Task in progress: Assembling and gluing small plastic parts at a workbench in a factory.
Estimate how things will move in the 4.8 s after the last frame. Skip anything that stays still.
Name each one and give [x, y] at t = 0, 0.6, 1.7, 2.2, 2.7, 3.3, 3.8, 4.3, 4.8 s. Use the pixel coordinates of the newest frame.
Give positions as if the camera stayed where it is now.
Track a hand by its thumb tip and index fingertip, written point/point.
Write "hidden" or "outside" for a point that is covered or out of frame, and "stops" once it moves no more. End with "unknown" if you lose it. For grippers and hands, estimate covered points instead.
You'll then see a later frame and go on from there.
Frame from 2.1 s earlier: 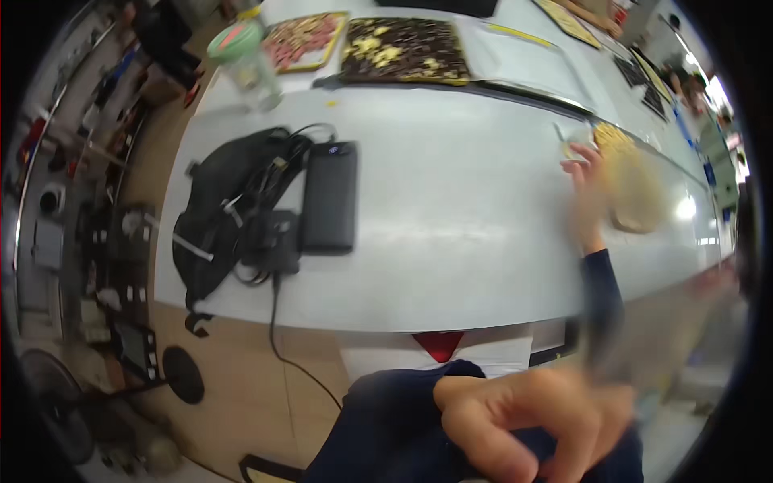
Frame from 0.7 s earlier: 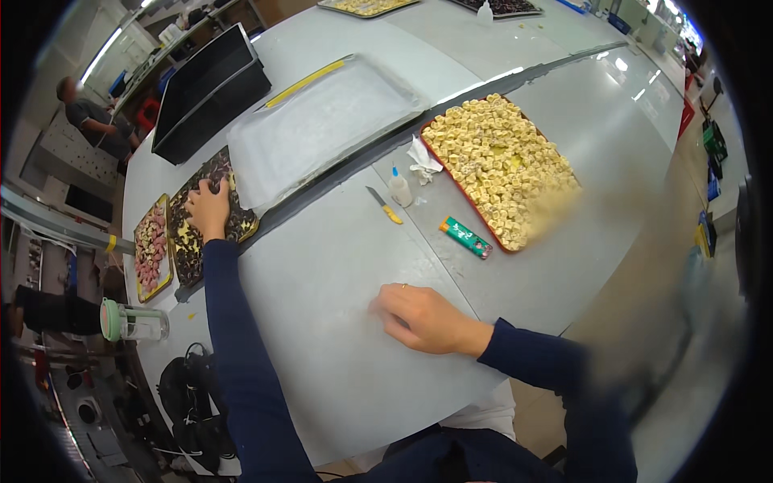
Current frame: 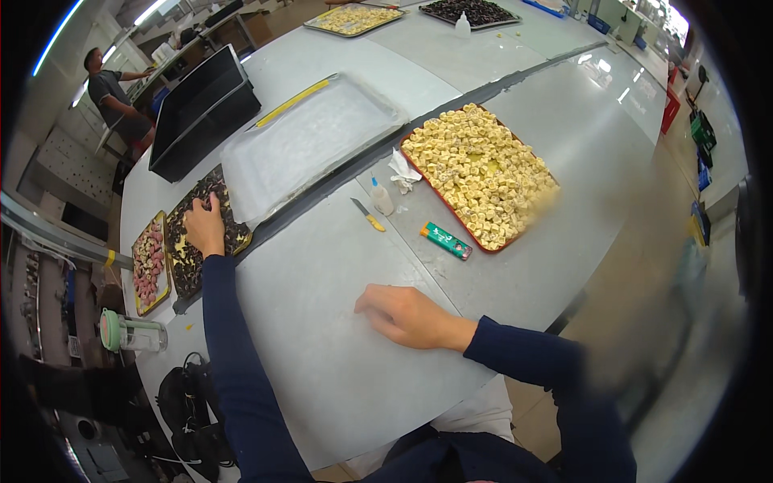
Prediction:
handful of dark curved plastic parts: [202, 205] [186, 206] [267, 369] [272, 371] stops
left hand: [212, 195]/[202, 206] [191, 195]/[188, 202] [265, 365]/[263, 371] [264, 371]/[251, 368] [248, 375]/[241, 368] [247, 374]/[240, 369] [245, 375]/[238, 372] [286, 375]/[262, 356] [272, 376]/[267, 368]
right hand: [375, 318]/[363, 311] [365, 316]/[359, 311] [375, 309]/[369, 309] [381, 305]/[375, 305] stops

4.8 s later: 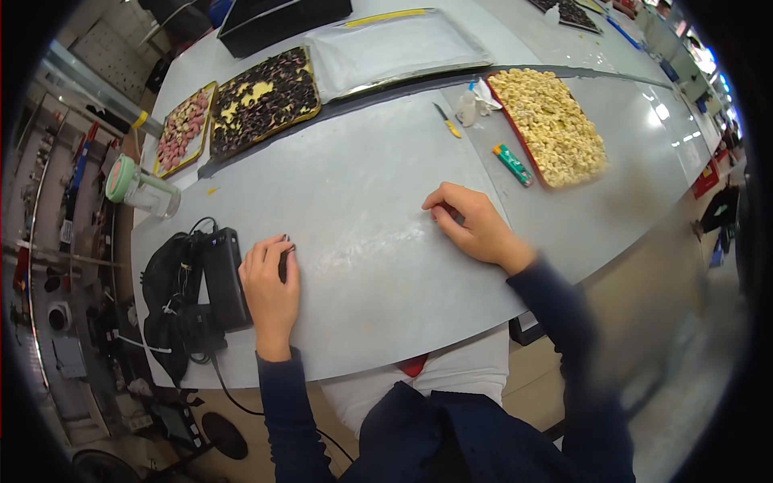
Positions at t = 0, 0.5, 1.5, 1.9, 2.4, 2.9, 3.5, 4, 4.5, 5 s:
left hand: [291, 257]/[289, 247] [290, 259]/[285, 251] [291, 262]/[285, 250] [292, 263]/[286, 250] [293, 261]/[286, 249] [291, 262]/[286, 249] [295, 259]/[293, 248] [325, 239]/[318, 229] [331, 219]/[328, 216] [314, 232]/[310, 219]
right hand: [441, 210]/[435, 207] [531, 93]/[545, 73] [525, 117]/[529, 99] [525, 116]/[529, 102] [528, 111]/[533, 104] [530, 108]/[536, 101] [537, 107]/[540, 98] [556, 70]/[557, 65] [527, 107]/[522, 102] [509, 175]/[507, 162]

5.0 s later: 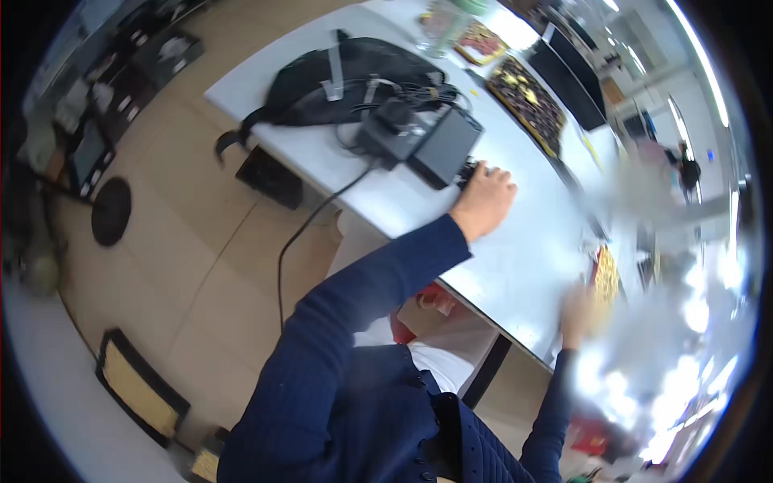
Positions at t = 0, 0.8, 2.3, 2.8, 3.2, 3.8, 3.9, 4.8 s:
clear glue bottle with blue needle tip: [591, 243] [591, 243] [508, 237] [507, 244] [504, 243] [504, 235] [501, 242] [503, 246]
green lighter: [581, 287] [581, 287] [586, 280] [596, 261] [560, 251] stops
left hand: [502, 200]/[504, 191] [492, 197]/[502, 188] [545, 256]/[541, 250] [547, 261]/[539, 259] [547, 255]/[537, 255] [547, 246]/[536, 245] [544, 251]/[532, 253] [545, 256]/[529, 258]
right hand: [574, 290]/[578, 284] [597, 298]/[595, 291] [582, 271]/[585, 272] [596, 261]/[593, 258] [576, 237]/[556, 260] [580, 240]/[558, 259] [575, 240]/[555, 260] [570, 241]/[554, 259]

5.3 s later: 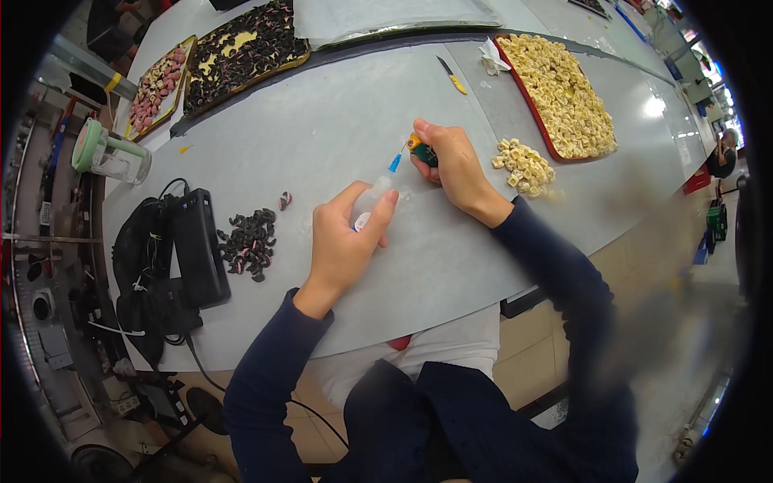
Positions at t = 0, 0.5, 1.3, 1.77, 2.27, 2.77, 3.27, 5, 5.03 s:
clear glue bottle with blue needle tip: [373, 203] [373, 202] [373, 199] [374, 191] [372, 189] [374, 190] [373, 189] [366, 186] [367, 185]
green lighter: [424, 151] [427, 148] [446, 129] [447, 128] [447, 128] [447, 128] [448, 127] [481, 103] [487, 107]
left hand: [395, 197]/[388, 211] [394, 195]/[390, 209] [390, 193]/[388, 200] [389, 189]/[388, 187] [386, 187]/[384, 193] [388, 188]/[380, 197] [386, 188]/[381, 196] [372, 195]/[367, 177] [373, 194]/[368, 176]
right hand: [420, 121]/[429, 166] [422, 117]/[434, 164] [464, 94]/[443, 148] [465, 95]/[440, 147] unknown

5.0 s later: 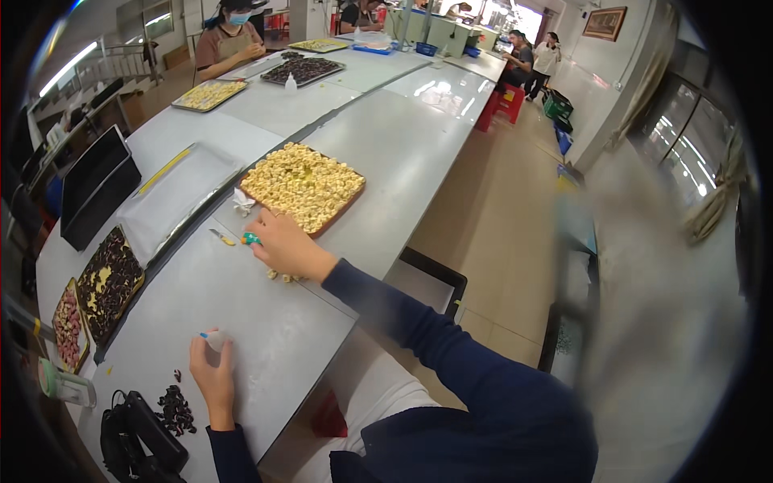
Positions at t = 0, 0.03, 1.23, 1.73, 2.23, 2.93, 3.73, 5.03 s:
left hand: [225, 344]/[216, 335] [225, 343]/[216, 334] [219, 342]/[215, 336] [193, 347]/[193, 338] [202, 355]/[206, 350] [395, 422]/[398, 416] [409, 415]/[406, 414] [414, 417]/[416, 410]
right hand: [262, 248]/[258, 237] [260, 250]/[255, 239] [432, 417]/[429, 415] [428, 427]/[425, 423] [423, 426]/[418, 425] [425, 421]/[419, 419] [440, 429]/[432, 424] [410, 420]/[406, 412]

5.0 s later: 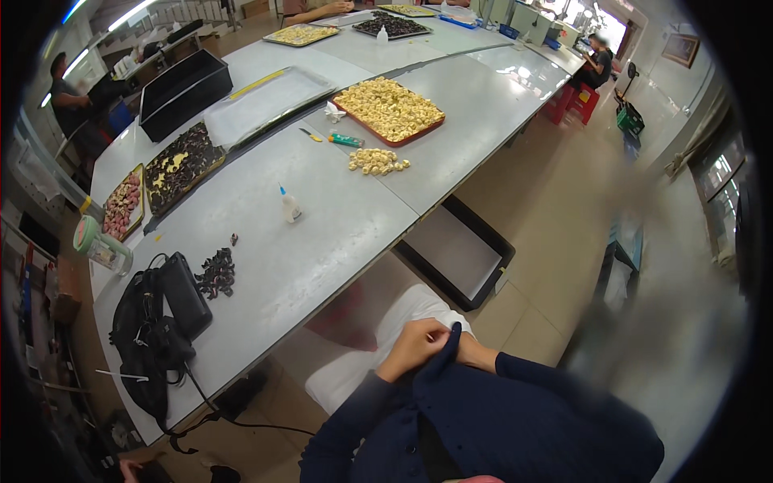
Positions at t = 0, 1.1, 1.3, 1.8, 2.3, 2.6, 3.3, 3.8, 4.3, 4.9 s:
white tissue: hidden hidden hidden hidden hidden hidden [448, 277] [339, 273] [322, 255] hidden
left hand: [445, 337]/[448, 332] [425, 307]/[419, 321] [430, 308]/[422, 323] [424, 310]/[416, 325] [435, 318]/[426, 323] [430, 313]/[423, 321] [417, 327]/[412, 333] [370, 441]/[364, 437] [349, 437]/[346, 438] [359, 416]/[357, 420]
right hand: [437, 351]/[434, 343] [449, 355]/[440, 343] [445, 359]/[435, 343] [446, 352]/[437, 346] [451, 349]/[445, 344] [452, 353]/[444, 350] [458, 274]/[462, 269] [339, 275]/[337, 267] [325, 261]/[326, 249] [337, 266]/[333, 254]

